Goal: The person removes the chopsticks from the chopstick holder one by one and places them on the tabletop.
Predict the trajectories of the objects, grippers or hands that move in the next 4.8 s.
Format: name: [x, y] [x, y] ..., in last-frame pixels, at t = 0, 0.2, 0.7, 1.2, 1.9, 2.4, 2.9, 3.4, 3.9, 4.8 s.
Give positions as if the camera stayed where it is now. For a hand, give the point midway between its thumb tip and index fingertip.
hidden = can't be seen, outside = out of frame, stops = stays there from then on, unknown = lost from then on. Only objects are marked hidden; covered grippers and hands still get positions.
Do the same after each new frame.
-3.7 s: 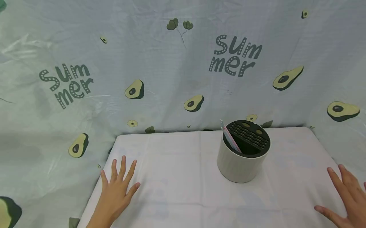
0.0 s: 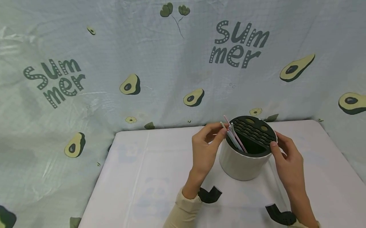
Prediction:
pale green chopstick: [231, 137] [231, 136] [231, 137] [231, 134] hidden [173, 150] [159, 150] [159, 161] [154, 170] [153, 178]
left hand: [224, 129] [224, 125] [222, 122] [211, 108] [170, 95] [166, 103] [161, 112] [160, 128] [158, 143] [156, 153]

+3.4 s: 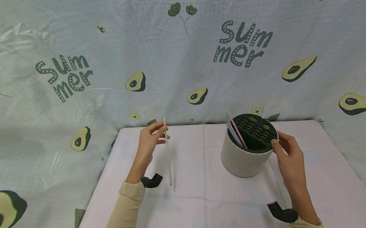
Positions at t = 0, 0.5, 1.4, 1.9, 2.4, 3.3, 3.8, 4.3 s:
pale green chopstick: [168, 151] [160, 163] [158, 171] [160, 172] stops
left hand: [164, 125] [161, 139] [159, 150] [161, 151] [161, 150] [182, 139] [202, 135] [219, 134]

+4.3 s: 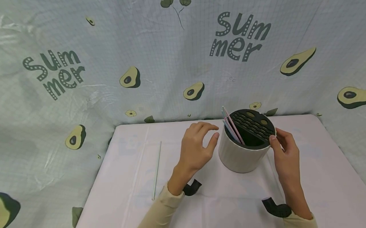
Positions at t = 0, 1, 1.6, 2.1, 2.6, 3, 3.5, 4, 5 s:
light blue chopstick: hidden [233, 132] [231, 125] [226, 117] [205, 118] [196, 123] [188, 139] [178, 152] [170, 166]
left hand: [215, 131] [228, 129] [224, 118] [218, 107] [198, 101] [194, 106] [185, 119] [176, 130] [169, 145]

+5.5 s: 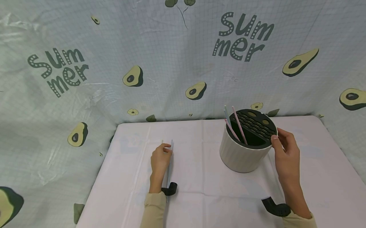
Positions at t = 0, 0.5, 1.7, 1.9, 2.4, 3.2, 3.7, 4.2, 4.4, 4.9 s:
light blue chopstick: hidden hidden hidden hidden hidden [230, 127] [219, 117] [197, 114] [192, 114] [184, 122]
left hand: [169, 148] [166, 149] [199, 134] [207, 132] [223, 128] [226, 127] [215, 116] [192, 111] [187, 111] [179, 119]

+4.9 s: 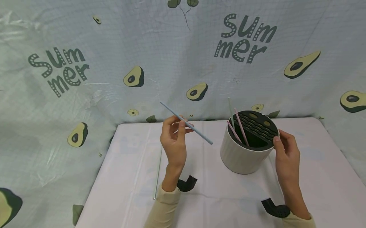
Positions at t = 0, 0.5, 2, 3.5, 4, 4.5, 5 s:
light blue chopstick: [186, 123] [180, 144] [175, 169] hidden [177, 173] stops
left hand: [181, 120] [173, 130] [174, 158] [189, 143] [207, 128] [225, 119] [230, 119]

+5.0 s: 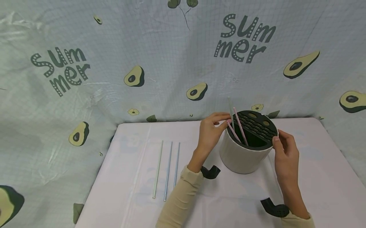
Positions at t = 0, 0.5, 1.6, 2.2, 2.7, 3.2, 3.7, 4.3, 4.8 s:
pale green chopstick: [233, 120] [231, 119] [193, 113] [170, 132] [153, 144] [150, 157] [152, 165] stops
left hand: [229, 118] [228, 115] [184, 106] [162, 123] [149, 135] [147, 148] [150, 154] [149, 157] [149, 158]

